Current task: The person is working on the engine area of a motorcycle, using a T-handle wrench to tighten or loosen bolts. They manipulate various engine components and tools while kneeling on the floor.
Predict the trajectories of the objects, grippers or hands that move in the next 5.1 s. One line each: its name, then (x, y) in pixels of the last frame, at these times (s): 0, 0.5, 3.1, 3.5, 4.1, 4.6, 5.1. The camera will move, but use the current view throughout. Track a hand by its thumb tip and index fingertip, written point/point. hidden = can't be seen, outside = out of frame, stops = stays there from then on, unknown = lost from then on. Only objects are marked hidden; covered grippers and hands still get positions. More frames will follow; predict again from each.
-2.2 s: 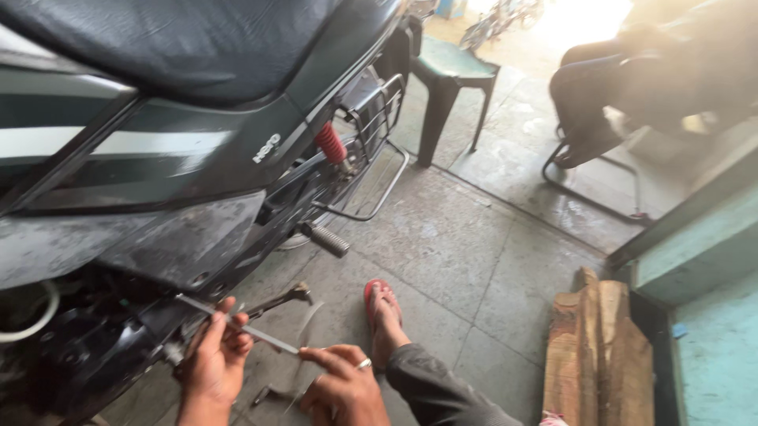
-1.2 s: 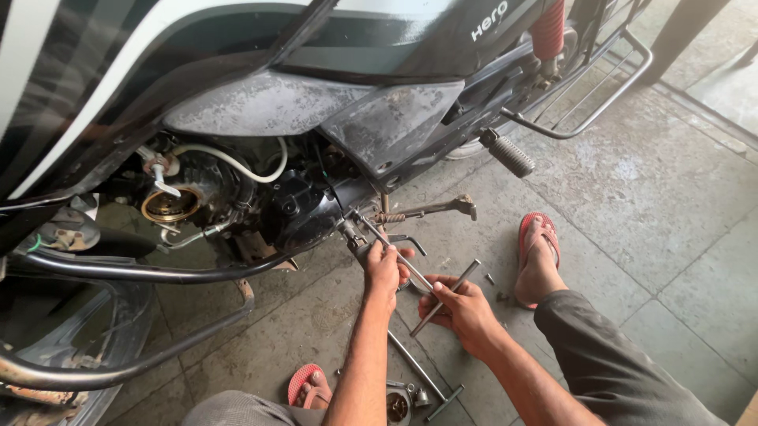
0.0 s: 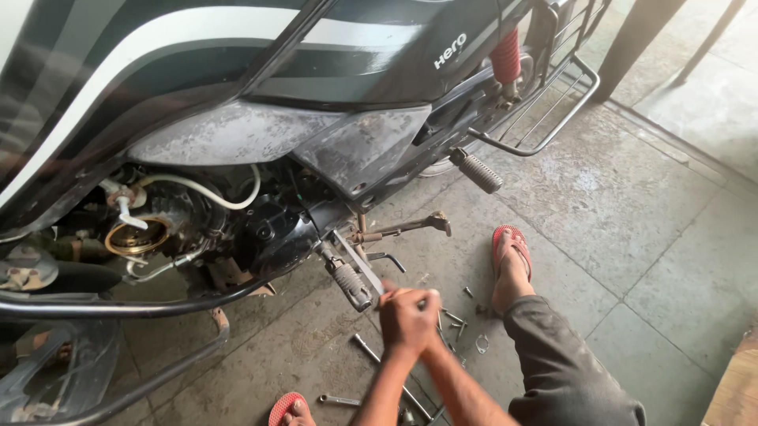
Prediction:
steel T-handle socket wrench: (379, 286) (350, 292) hidden hidden hidden hidden hidden
left hand: (431, 289)/(430, 297) (333, 265)/(321, 252) (322, 232)/(329, 244) (321, 231)/(326, 242) (328, 226)/(343, 236) (318, 229)/(322, 241) (335, 222)/(346, 213)
right hand: (402, 298)/(388, 299) (376, 325)/(365, 283) unknown

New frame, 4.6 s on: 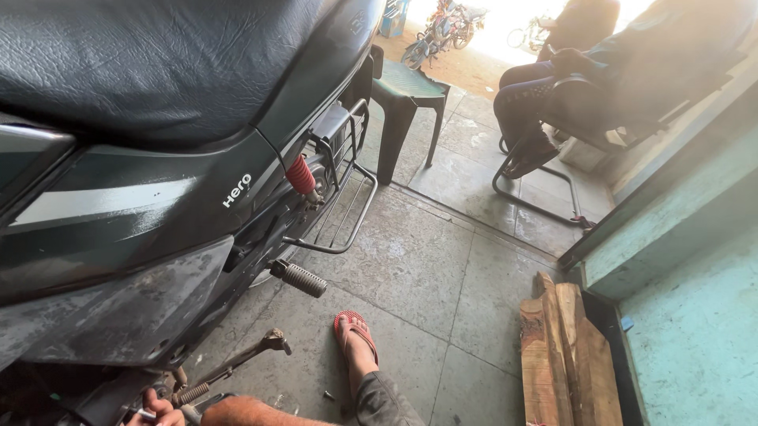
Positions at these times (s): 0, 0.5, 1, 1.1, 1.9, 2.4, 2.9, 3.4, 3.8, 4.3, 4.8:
left hand: (145, 385)/(152, 404) (170, 368)/(184, 350) (166, 420)/(153, 414) (178, 411)/(163, 410) (176, 403)/(160, 394) (176, 396)/(175, 385) (136, 391)/(149, 380) (122, 373)/(160, 411) (123, 383)/(160, 407) (124, 388)/(141, 416) (132, 382)/(144, 412)

